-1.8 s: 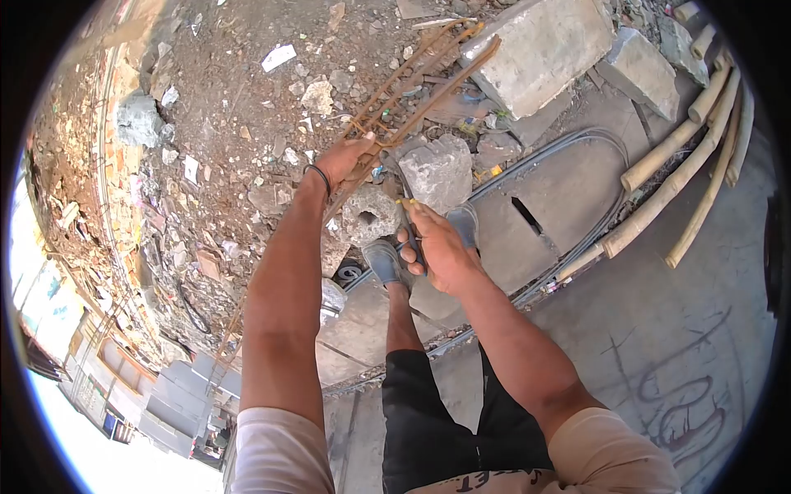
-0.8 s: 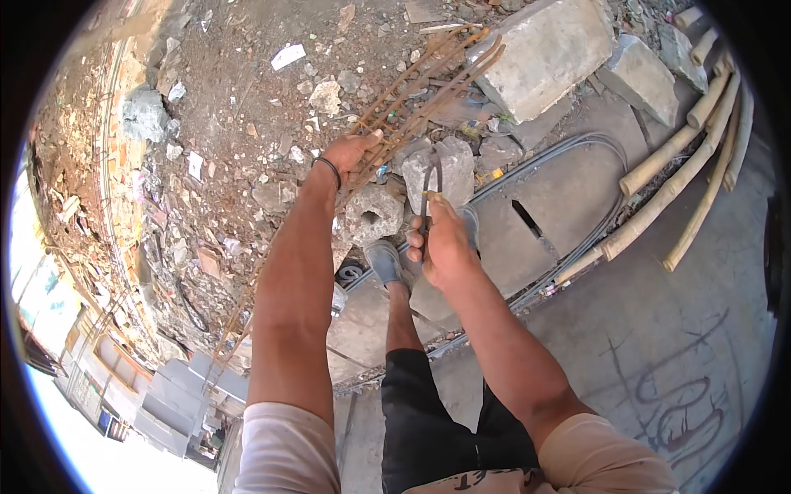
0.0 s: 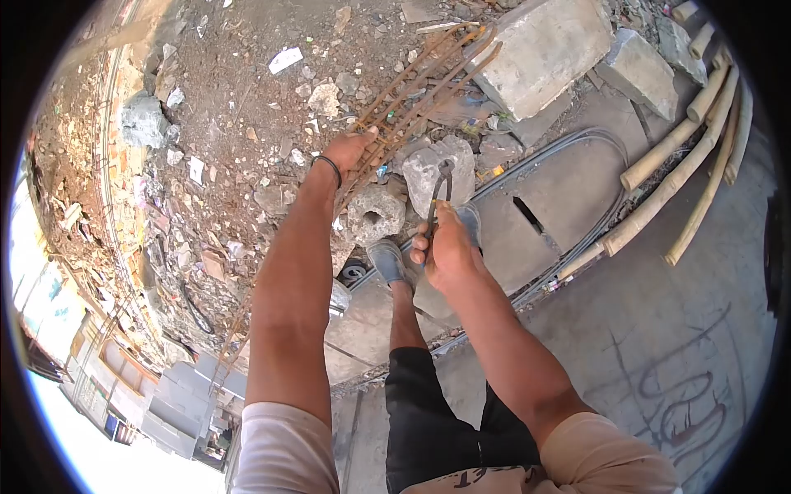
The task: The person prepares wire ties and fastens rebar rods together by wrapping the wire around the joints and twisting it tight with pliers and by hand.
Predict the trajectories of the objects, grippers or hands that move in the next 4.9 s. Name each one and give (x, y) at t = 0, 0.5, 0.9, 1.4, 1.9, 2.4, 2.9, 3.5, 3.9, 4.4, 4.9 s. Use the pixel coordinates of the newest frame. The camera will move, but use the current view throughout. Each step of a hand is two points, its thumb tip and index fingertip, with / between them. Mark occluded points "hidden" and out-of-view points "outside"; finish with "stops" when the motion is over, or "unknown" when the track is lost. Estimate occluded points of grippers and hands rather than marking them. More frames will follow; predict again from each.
long-handled pincer pliers: (439, 205) (441, 200) (444, 202) (330, 88) (312, 75) stops
long rusty rebar cage: (346, 173) (337, 172) (315, 201) (290, 225) (290, 225) (305, 207) (323, 190) (313, 185) (311, 184) (307, 188) (293, 202)
thin tie wire: hidden hidden hidden hidden (388, 159) (383, 124) hidden hidden hidden hidden hidden
left hand: (374, 129)/(377, 145) (377, 132)/(373, 150) (374, 134)/(369, 150) (303, 211)/(331, 209) (352, 176)/(363, 181) (355, 130)/(355, 130) (360, 120)/(370, 132) (338, 118)/(344, 112) (337, 122)/(341, 118) (313, 153)/(312, 158) (319, 142)/(317, 143)
right hand: (441, 204)/(427, 205) (442, 210)/(432, 216) (437, 234)/(451, 219) (304, 135)/(305, 103) (412, 194)/(415, 188) (389, 121)/(416, 126) (374, 139)/(397, 143) (372, 135)/(385, 137) (365, 128)/(394, 130) (369, 128)/(399, 129) (373, 120)/(399, 124)

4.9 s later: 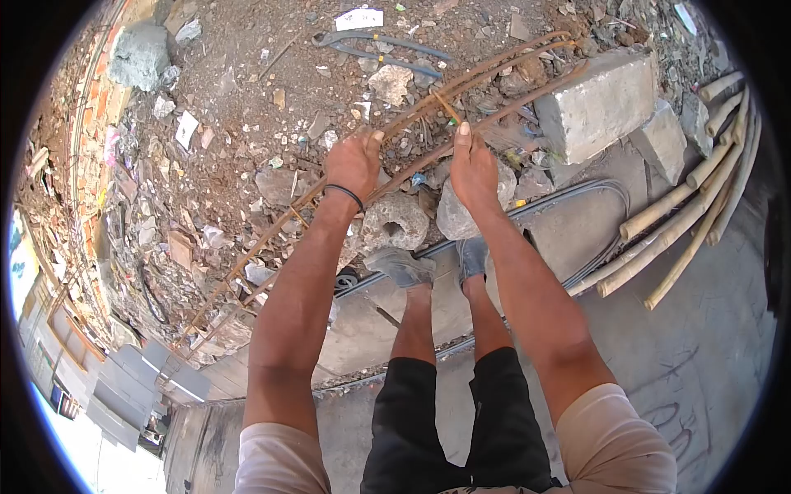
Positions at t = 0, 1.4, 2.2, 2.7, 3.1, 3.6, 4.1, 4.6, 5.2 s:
long rusty rebar cage: (324, 198) (342, 185) (336, 190) (328, 205) (326, 202) (321, 199) (325, 202) (320, 199) (321, 189)
thin tie wire: hidden (495, 115) (489, 143) (472, 153) (466, 146) (472, 148) (479, 150) (461, 147) (455, 148)
left hand: (379, 132)/(369, 132) (430, 122)/(422, 122) (448, 115)/(472, 126) (446, 141)/(442, 161) (438, 144)/(430, 164) (441, 154)/(428, 149) (446, 130)/(451, 143) (448, 121)/(453, 132) (462, 131)/(456, 137)
right hand: (458, 127)/(469, 137) (554, 112)/(557, 120) (446, 95)/(461, 92) (433, 117)/(452, 111) (430, 113)/(447, 109) (426, 115)/(443, 108) (511, 183)/(509, 177) (462, 161)/(467, 160) (458, 164)/(461, 160)

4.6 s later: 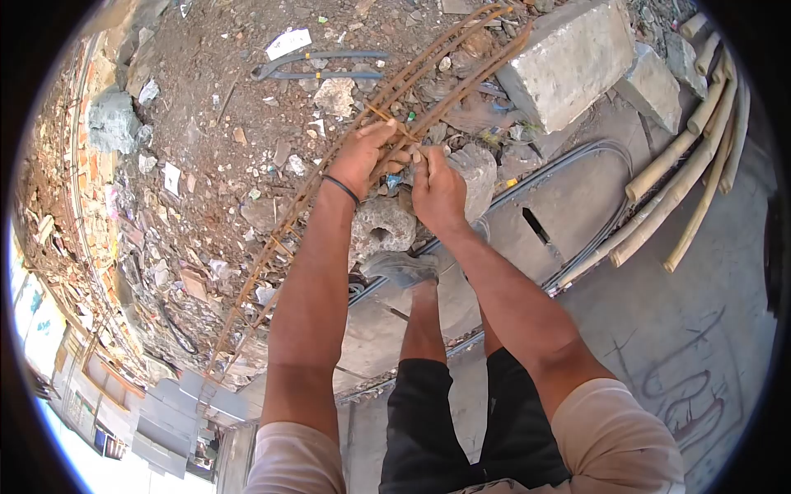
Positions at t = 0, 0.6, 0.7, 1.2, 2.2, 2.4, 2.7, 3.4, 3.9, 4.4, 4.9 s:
long-handled pincer pliers: (318, 64) (318, 64) (318, 64) (318, 64) (319, 61) (406, 99) (438, 148) (446, 167) (475, 164) (491, 122) (472, 177)
long rusty rebar cage: (300, 220) (299, 211) (299, 215) (299, 228) (291, 235) stops
thin tie wire: (413, 144) (408, 146) (407, 150) (422, 129) (472, 188) (475, 183) (482, 193) (464, 185) hidden hidden hidden
left hand: (392, 121)/(403, 130) (411, 128)/(407, 135) (412, 128)/(406, 135) (414, 127)/(407, 137) (416, 152)/(428, 159) (422, 147)/(430, 147) (426, 153)/(436, 146) (427, 152)/(436, 143) (433, 123)/(446, 126) (447, 113)/(459, 104) (429, 126)/(444, 139)
right hand: (416, 159)/(423, 157) (414, 163)/(417, 157) (413, 166)/(418, 164) (439, 141)/(445, 137) (336, 75)/(363, 69) (450, 106)/(477, 100) (485, 161)/(491, 139) (480, 183)/(492, 167) (501, 208)/(490, 153) (535, 125)/(508, 100) (484, 216)/(493, 207)

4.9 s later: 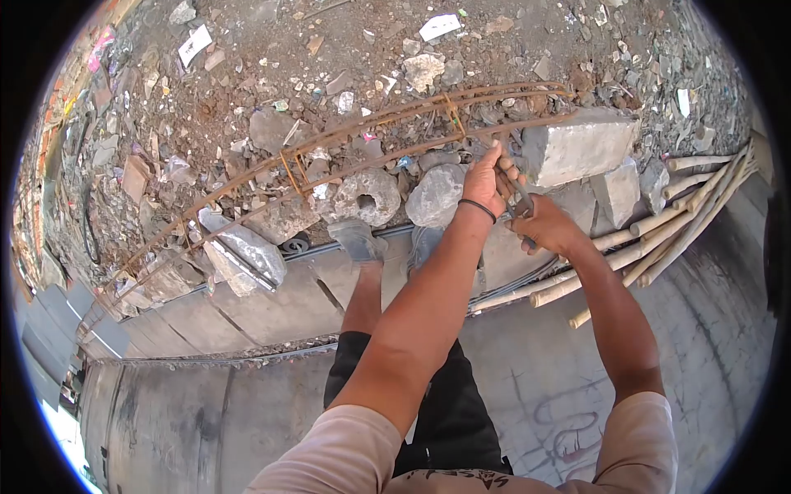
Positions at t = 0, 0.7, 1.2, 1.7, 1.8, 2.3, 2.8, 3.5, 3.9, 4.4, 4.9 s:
long-handled pincer pliers: (514, 191) (528, 169) (529, 173) (527, 170) (524, 172) (518, 177) (517, 176) (508, 191) (519, 182) (519, 172) (506, 184)
left hand: (494, 141)/(500, 156) (493, 132)/(508, 140) (497, 134)/(509, 140) (498, 130)/(507, 138) (497, 130)/(507, 141) (499, 137)/(506, 146) (504, 136)/(510, 145) (490, 139)/(504, 145) (495, 129)/(505, 140) (489, 133)/(500, 144) (502, 135)/(512, 144)
right hand: (511, 221)/(514, 218) (544, 180)/(546, 173) (542, 188)/(549, 177) (540, 199)/(548, 184) (541, 194)/(549, 185) (539, 187)/(548, 175) (526, 190)/(535, 177) (523, 190)/(517, 196) (526, 198)/(525, 178) (542, 180)/(549, 177) (520, 208)/(530, 202)

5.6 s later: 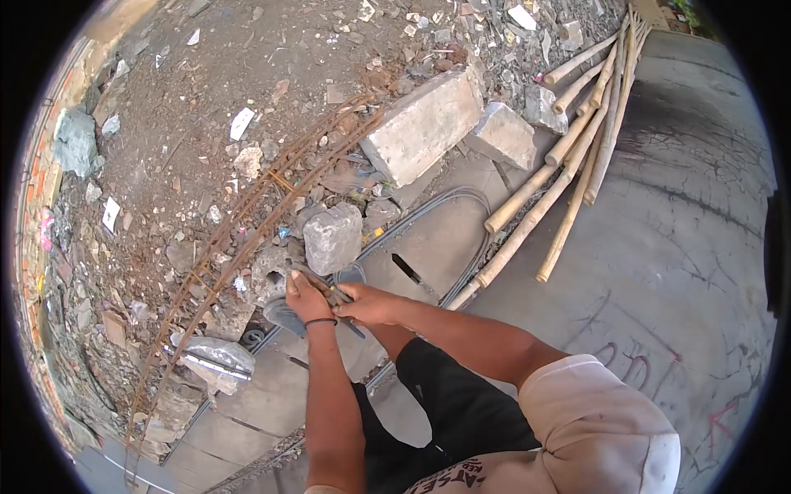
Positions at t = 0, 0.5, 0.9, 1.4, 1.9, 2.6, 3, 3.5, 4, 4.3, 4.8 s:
long-handled pincer pliers: (329, 294) (309, 224) (224, 192) stops
thin tie wire: hidden (280, 317) (255, 345) (205, 363) (227, 359) (242, 359) (214, 312) (215, 292) (217, 292) (215, 292) (210, 297)
left hand: (295, 271)/(310, 279) (254, 309)/(261, 304) (231, 336)/(236, 332) (184, 353)/(188, 344) (206, 342)/(213, 337) (228, 340)/(234, 341) (184, 299)/(185, 298) (213, 305)/(219, 298) (213, 301)/(219, 298) (215, 298)/(220, 296) (207, 298)/(213, 298)
right hand: (336, 319)/(336, 303) (298, 259)/(300, 248) (212, 244)/(214, 219) (204, 368)/(217, 370) (232, 372)/(245, 366) (251, 369)/(250, 373) (241, 329)/(241, 333) (216, 269)/(211, 266) (211, 272)/(212, 275) (210, 274)/(210, 277) (211, 288)/(214, 285)

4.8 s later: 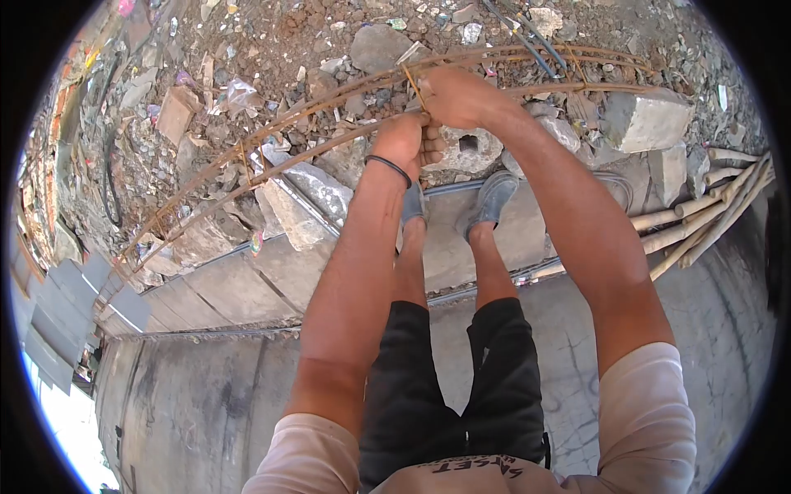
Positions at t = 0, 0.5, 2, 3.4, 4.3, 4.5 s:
long-handled pincer pliers: (528, 33) (528, 33) (496, 142) (505, 141) (506, 142) (517, 137)
left hand: (424, 113)/(433, 119) (423, 111)/(436, 125) (428, 117)/(435, 120) (468, 103)/(481, 108) (456, 97)/(473, 107) (458, 97)/(476, 105)
right hand: (441, 105)/(438, 104) (440, 144)/(446, 142) (513, 174)/(514, 168) (533, 158)/(535, 144) (520, 168)/(531, 139) (534, 145)/(541, 135)

